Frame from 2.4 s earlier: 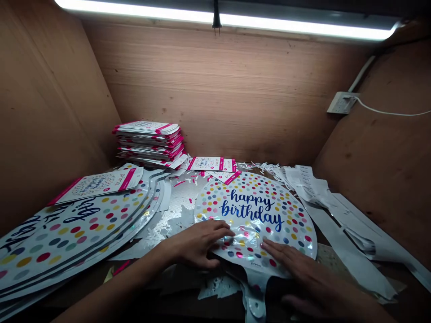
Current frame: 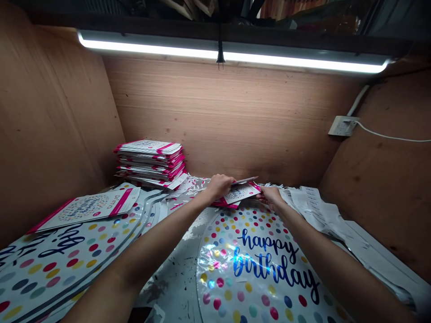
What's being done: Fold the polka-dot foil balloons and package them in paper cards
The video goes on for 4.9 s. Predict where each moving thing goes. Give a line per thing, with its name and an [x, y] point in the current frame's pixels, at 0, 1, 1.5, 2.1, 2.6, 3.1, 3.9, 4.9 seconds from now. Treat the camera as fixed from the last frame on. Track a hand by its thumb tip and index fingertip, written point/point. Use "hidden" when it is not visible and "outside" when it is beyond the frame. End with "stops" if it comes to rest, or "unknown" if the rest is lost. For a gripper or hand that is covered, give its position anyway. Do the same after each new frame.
polka-dot happy birthday foil balloon: [269, 265] [269, 265] [269, 265] [269, 265] [269, 265] [269, 265] [268, 248] [275, 226]
pink and white birthday card packet: [241, 193] [274, 219] [280, 217] [232, 199] [205, 188] stops
small bunch of pink and white card packets: [237, 182] [235, 194] [232, 192] [216, 209] [208, 195] stops
left hand: [229, 186]/[233, 183] [242, 196]/[239, 190] [245, 196]/[243, 190] [245, 218]/[238, 208] [212, 199]/[217, 190] [234, 203]/[230, 191] [222, 300]/[235, 258] [248, 275]/[236, 225]
right hand: [258, 186]/[258, 187] [297, 205]/[303, 207] [302, 206]/[309, 209] [251, 194]/[251, 196] [226, 194]/[226, 195] outside [323, 277]/[326, 288] [332, 253]/[319, 227]

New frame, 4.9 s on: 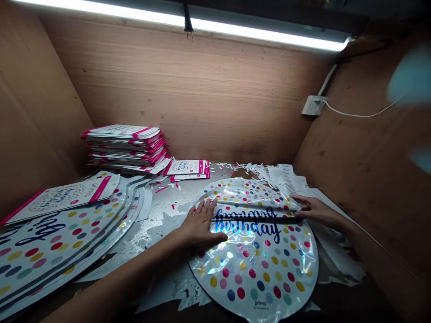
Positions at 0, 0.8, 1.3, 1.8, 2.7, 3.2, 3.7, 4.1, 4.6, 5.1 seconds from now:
polka-dot happy birthday foil balloon: [251, 199] [235, 156] [221, 164] [220, 242] [235, 253] [228, 222] [227, 229] stops
left hand: [226, 238]/[217, 201] [218, 134]/[219, 139] [221, 187]/[224, 189] [196, 254]/[210, 255] outside/[218, 270] [198, 249]/[196, 258] [190, 245]/[188, 245] [212, 255]/[209, 223] stops
right hand: [292, 213]/[286, 196] [284, 230]/[274, 217] [266, 208]/[278, 181] [275, 279]/[260, 277] [253, 240]/[263, 252] [253, 230]/[245, 215] [257, 232]/[256, 211] [243, 222]/[241, 213] [189, 197]/[196, 199] [217, 207]/[223, 201]

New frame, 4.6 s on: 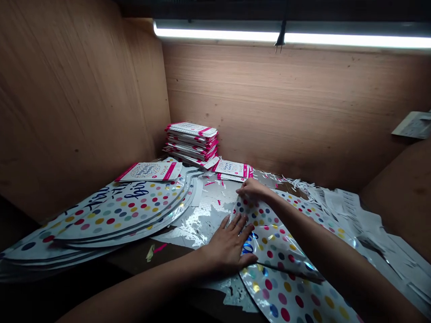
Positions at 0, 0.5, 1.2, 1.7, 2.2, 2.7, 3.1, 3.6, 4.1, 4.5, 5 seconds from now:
polka-dot happy birthday foil balloon: [273, 238] [274, 240] [275, 271] [266, 240] [271, 239] [281, 243] [290, 287] [301, 305] [279, 249] [286, 247] [286, 247]
left hand: [259, 260]/[255, 226] [257, 258]/[254, 225] [252, 272]/[268, 264] [246, 234]/[237, 247] [270, 245]/[261, 218] [269, 243]/[263, 217] [270, 240]/[281, 228] [279, 257]/[289, 247] [271, 266]/[263, 270] [279, 272]/[280, 244] [273, 255]/[279, 248]
right hand: [236, 194]/[242, 197] [264, 213]/[268, 208] [306, 290]/[291, 274] [289, 242]/[288, 252] [286, 236]/[284, 238] [295, 243]/[289, 229] [310, 270]/[293, 245] [304, 303]/[281, 287] [297, 258]/[293, 235] [294, 255]/[300, 225] [290, 270]/[279, 233]

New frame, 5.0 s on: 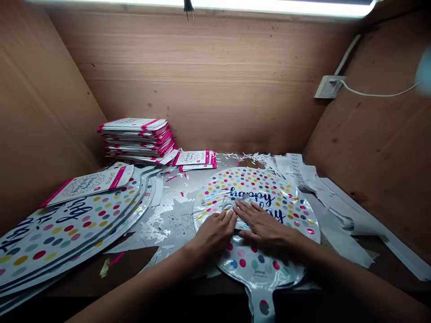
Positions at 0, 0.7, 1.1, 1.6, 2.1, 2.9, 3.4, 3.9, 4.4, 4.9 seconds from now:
polka-dot happy birthday foil balloon: [240, 218] [241, 203] [240, 207] [237, 208] [241, 203] [268, 176] [268, 183] [261, 186] hidden hidden
pink and white paper card sleeve: [90, 185] [90, 185] [92, 185] [212, 186] [233, 190] [221, 174] [222, 177] [228, 183] [234, 189] [239, 203]
left hand: [231, 228]/[237, 221] [202, 206]/[209, 199] [91, 194]/[103, 187] [209, 174]/[216, 175] [238, 188]/[247, 176] [225, 190]/[231, 158] [226, 188]/[242, 165] [235, 200]/[248, 171] [241, 203]/[254, 177] [249, 189]/[243, 173]
right hand: [243, 235]/[234, 208] [243, 212]/[242, 208] [246, 207]/[243, 203] [243, 211]/[236, 202] [252, 213]/[251, 208] [273, 179]/[270, 177] [269, 184]/[267, 178] [270, 178]/[265, 183] [256, 189]/[255, 198] [258, 185]/[253, 183]

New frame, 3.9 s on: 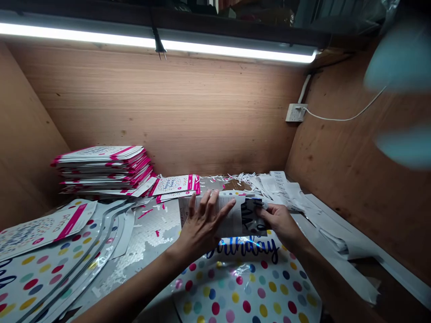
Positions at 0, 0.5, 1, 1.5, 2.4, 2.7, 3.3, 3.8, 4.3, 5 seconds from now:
pink and white paper card sleeve: [211, 216] [218, 225] [224, 245] [221, 249] [238, 248] [236, 242] [239, 246] stops
left hand: [222, 235]/[233, 201] [228, 239]/[240, 207] [235, 225]/[228, 203] [226, 215]/[225, 225] [231, 234]/[238, 229] [229, 227]/[233, 232] [229, 232]/[233, 236] [230, 230]/[234, 232] stops
right hand: [256, 207]/[252, 212] [242, 223]/[243, 234] [244, 218]/[239, 214] [228, 210]/[224, 210] [236, 214]/[232, 217] [244, 205]/[242, 208] [240, 213]/[236, 215] [243, 210]/[240, 212] [238, 213]/[232, 213] [242, 207]/[241, 209]

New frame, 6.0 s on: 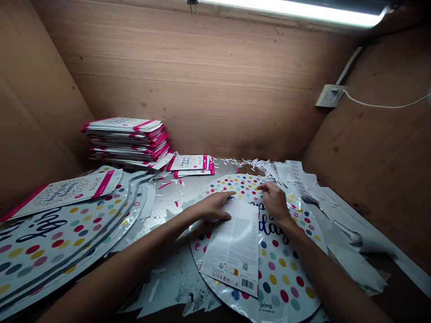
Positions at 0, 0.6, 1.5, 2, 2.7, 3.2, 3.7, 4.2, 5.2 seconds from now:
polka-dot happy birthday foil balloon: [259, 238] [259, 238] [259, 238] [259, 238] [259, 238] [259, 238] [259, 238] [249, 226] [245, 222]
pink and white paper card sleeve: [233, 245] [234, 250] [227, 260] [226, 284] [216, 311] outside hidden hidden hidden
left hand: [229, 219]/[236, 193] [229, 224]/[234, 201] [231, 242]/[222, 202] [234, 261]/[227, 212] [224, 272]/[231, 241] outside/[196, 288] unknown
right hand: [262, 188]/[255, 187] [242, 209]/[242, 206] [241, 231]/[235, 215] [255, 240]/[243, 220] [244, 249]/[234, 248] [241, 303]/[246, 298] outside/[257, 300] [264, 286]/[268, 298] [246, 186]/[258, 182]

